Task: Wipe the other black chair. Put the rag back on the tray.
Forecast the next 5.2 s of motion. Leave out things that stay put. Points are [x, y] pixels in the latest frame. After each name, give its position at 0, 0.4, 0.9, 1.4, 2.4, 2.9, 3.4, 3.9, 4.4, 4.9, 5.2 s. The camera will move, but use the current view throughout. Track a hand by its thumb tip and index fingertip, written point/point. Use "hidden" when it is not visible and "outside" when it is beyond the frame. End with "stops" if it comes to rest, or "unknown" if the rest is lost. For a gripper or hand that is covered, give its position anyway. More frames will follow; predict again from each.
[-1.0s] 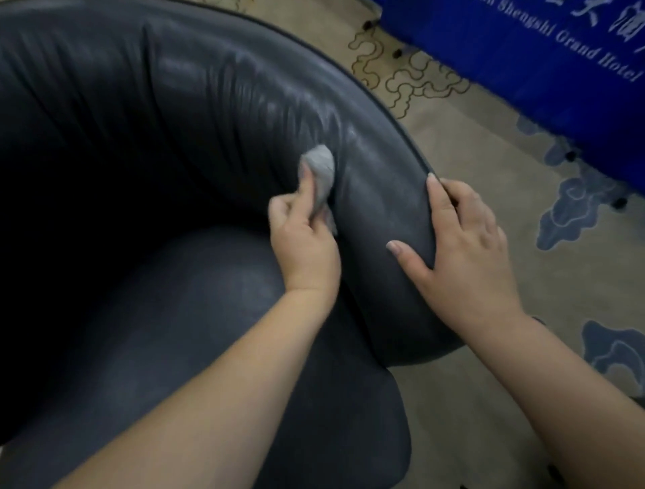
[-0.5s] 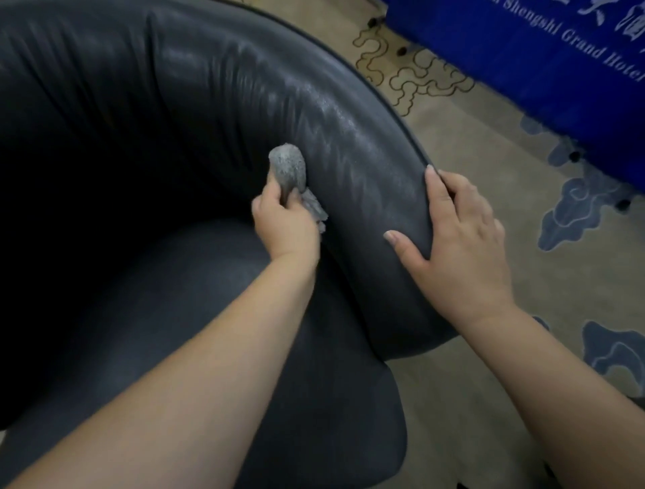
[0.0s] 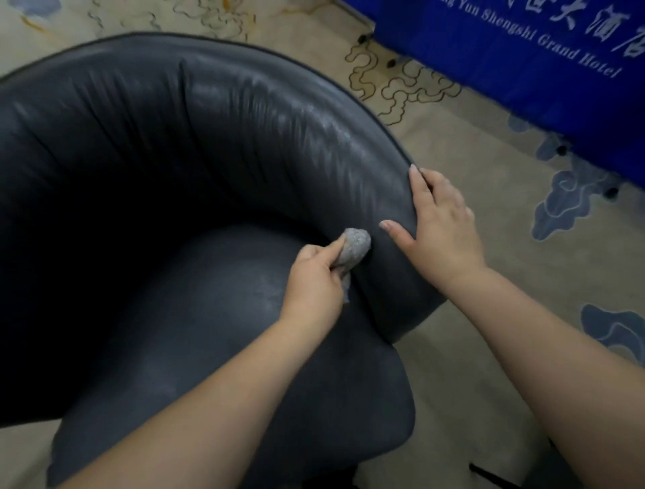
gray rag: [352, 252] [316, 330] outside outside outside outside hidden hidden hidden hidden hidden
left hand: [338, 262]/[343, 237] [300, 344]/[313, 319] outside outside outside outside unknown
right hand: [385, 219]/[418, 165] [415, 321]/[434, 275] outside outside unknown

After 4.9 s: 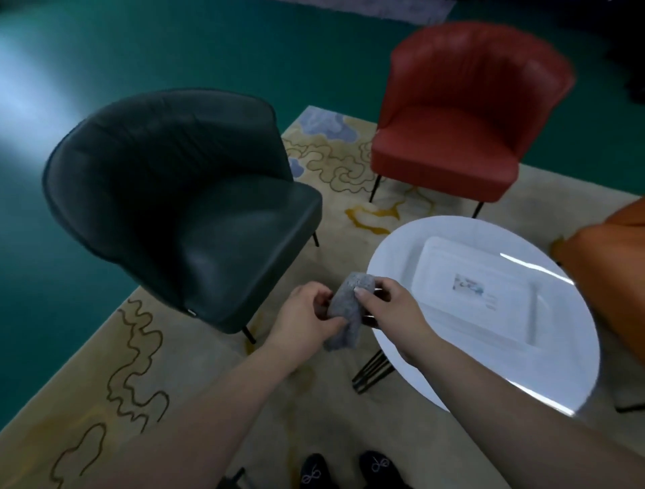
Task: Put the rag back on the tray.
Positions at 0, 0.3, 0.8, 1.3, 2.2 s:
gray rag: [348, 309] [386, 296] [468, 264] [510, 254] [478, 289]
left hand: [345, 319]/[333, 299] [373, 291]/[368, 290] [464, 271]/[458, 257] [504, 256]/[500, 228] [469, 298]/[475, 269]
right hand: [354, 286]/[358, 282] [400, 278]/[405, 277] [483, 244]/[482, 238] [513, 260]/[525, 242] [480, 301]/[487, 273]

